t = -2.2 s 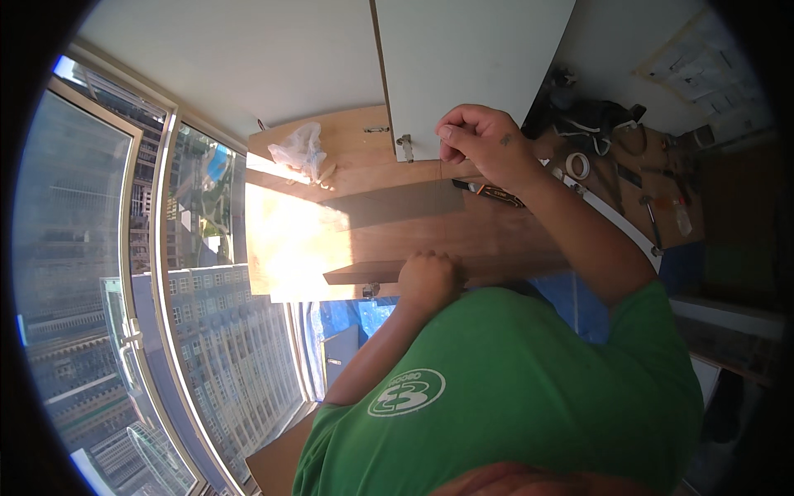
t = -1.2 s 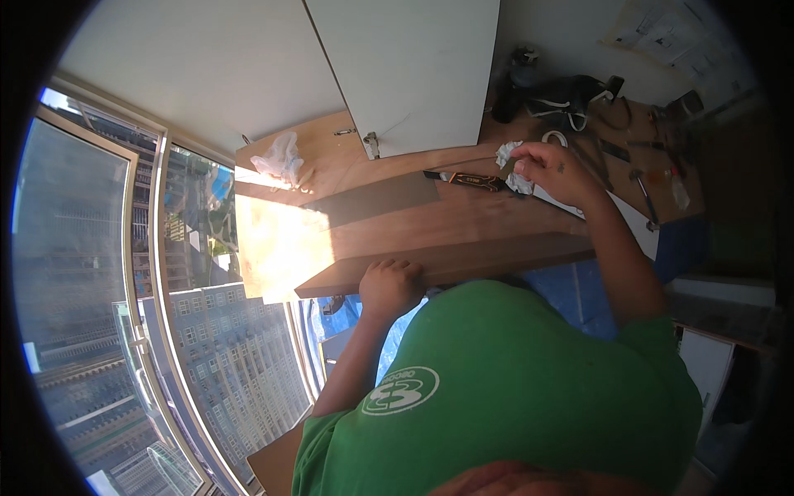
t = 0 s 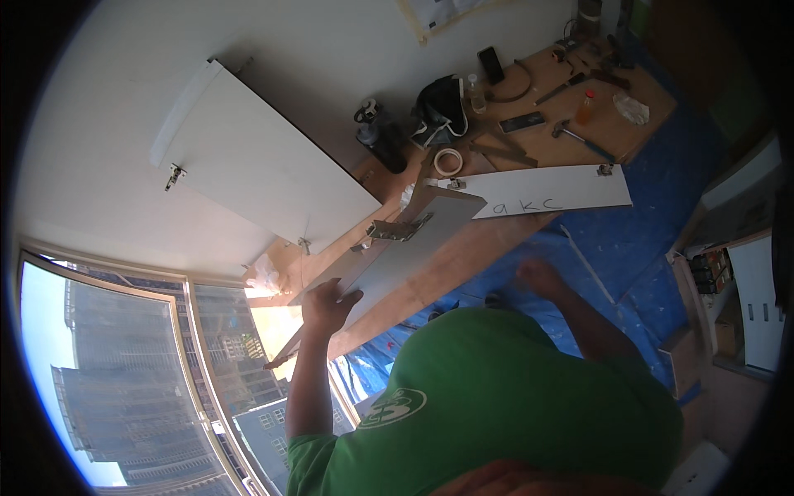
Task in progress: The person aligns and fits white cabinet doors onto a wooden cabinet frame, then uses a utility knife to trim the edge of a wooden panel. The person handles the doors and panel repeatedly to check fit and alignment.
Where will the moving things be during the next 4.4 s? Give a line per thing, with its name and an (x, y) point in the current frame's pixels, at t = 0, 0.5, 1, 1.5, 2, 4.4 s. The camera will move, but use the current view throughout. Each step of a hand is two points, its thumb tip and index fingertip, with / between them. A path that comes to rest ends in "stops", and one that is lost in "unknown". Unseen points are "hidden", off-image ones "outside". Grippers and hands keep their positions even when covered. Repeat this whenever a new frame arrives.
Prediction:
wood-grain cabinet door with white back: (391, 263) (239, 193) (235, 209) (310, 183) (343, 195) (352, 280)
left hand: (358, 294)/(345, 287) (232, 324)/(226, 306) (225, 373)/(214, 348) (252, 326)/(245, 300) (200, 288)/(217, 264) (328, 292)/(339, 284)
right hand: (518, 274)/(520, 274) (472, 221)/(467, 226) (425, 222)/(412, 201) (433, 219)/(430, 206) (430, 219)/(434, 202) (341, 299)/(340, 298)

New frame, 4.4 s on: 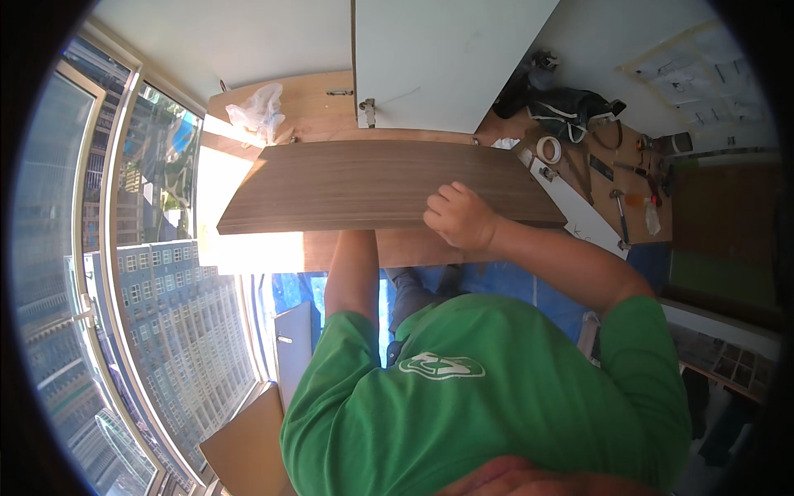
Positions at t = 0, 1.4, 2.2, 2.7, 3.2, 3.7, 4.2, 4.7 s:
wood-grain cabinet door with white back: (391, 186) (421, 177) (419, 197) (388, 218) (395, 212) stops
black and yellow utility knife: hidden hidden hidden (542, 307) (539, 301) (552, 291) (584, 243) (601, 233)
brown edge banding strip: (528, 144) (528, 144) (528, 144) (528, 144) (528, 144) (528, 144) (526, 138) (513, 122)
left hand: (345, 180)/(357, 176) (397, 189)/(402, 194) (393, 219)/(399, 226) (393, 258)/(395, 257) (402, 275)/(399, 294) (432, 236)/(430, 234) (507, 151)/(494, 142) (491, 147)/(486, 143)
right hand: (438, 225)/(442, 225) (472, 198)/(476, 186) (475, 231)/(479, 215) (544, 329)/(554, 326) (541, 323)/(552, 319) (548, 316)/(556, 317) (582, 269)/(589, 265) (600, 254)/(605, 251)

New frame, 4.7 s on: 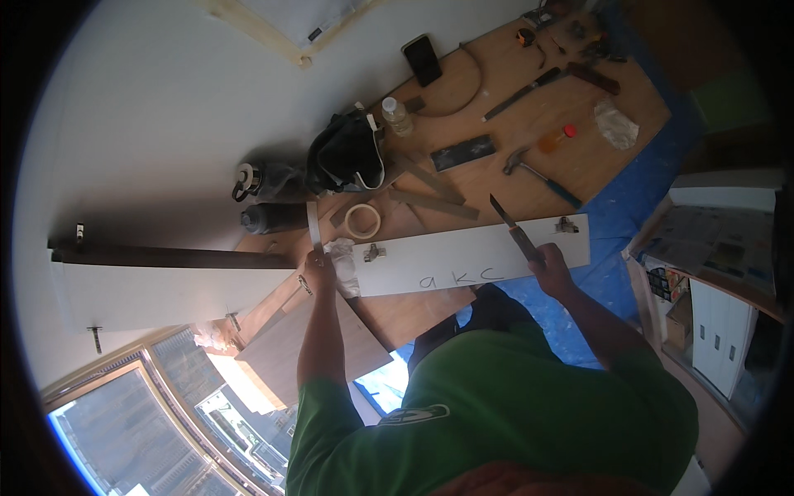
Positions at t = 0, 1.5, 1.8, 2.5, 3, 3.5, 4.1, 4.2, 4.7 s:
black and yellow utility knife: (520, 234) (504, 190) (500, 188) (496, 187) (503, 189) stops
brown edge banding strip: (314, 226) (348, 208) (343, 213) (332, 220) (332, 233) (348, 214) (363, 211) (364, 210) (349, 223)
left hand: (324, 256)/(320, 254) (342, 248)/(335, 232) (341, 257)/(335, 241) (316, 251)/(313, 249) (313, 270)/(310, 254) (332, 240)/(332, 227) (343, 243)/(332, 226) (342, 245)/(332, 227) (246, 219)/(242, 220)
right hand: (530, 265)/(538, 254) (529, 207)/(532, 194) (524, 205)/(527, 190) (520, 203)/(522, 187) (531, 206)/(536, 185) (540, 218)/(544, 197) (538, 226)/(542, 206) (536, 224)/(539, 205) (488, 227)/(497, 229)

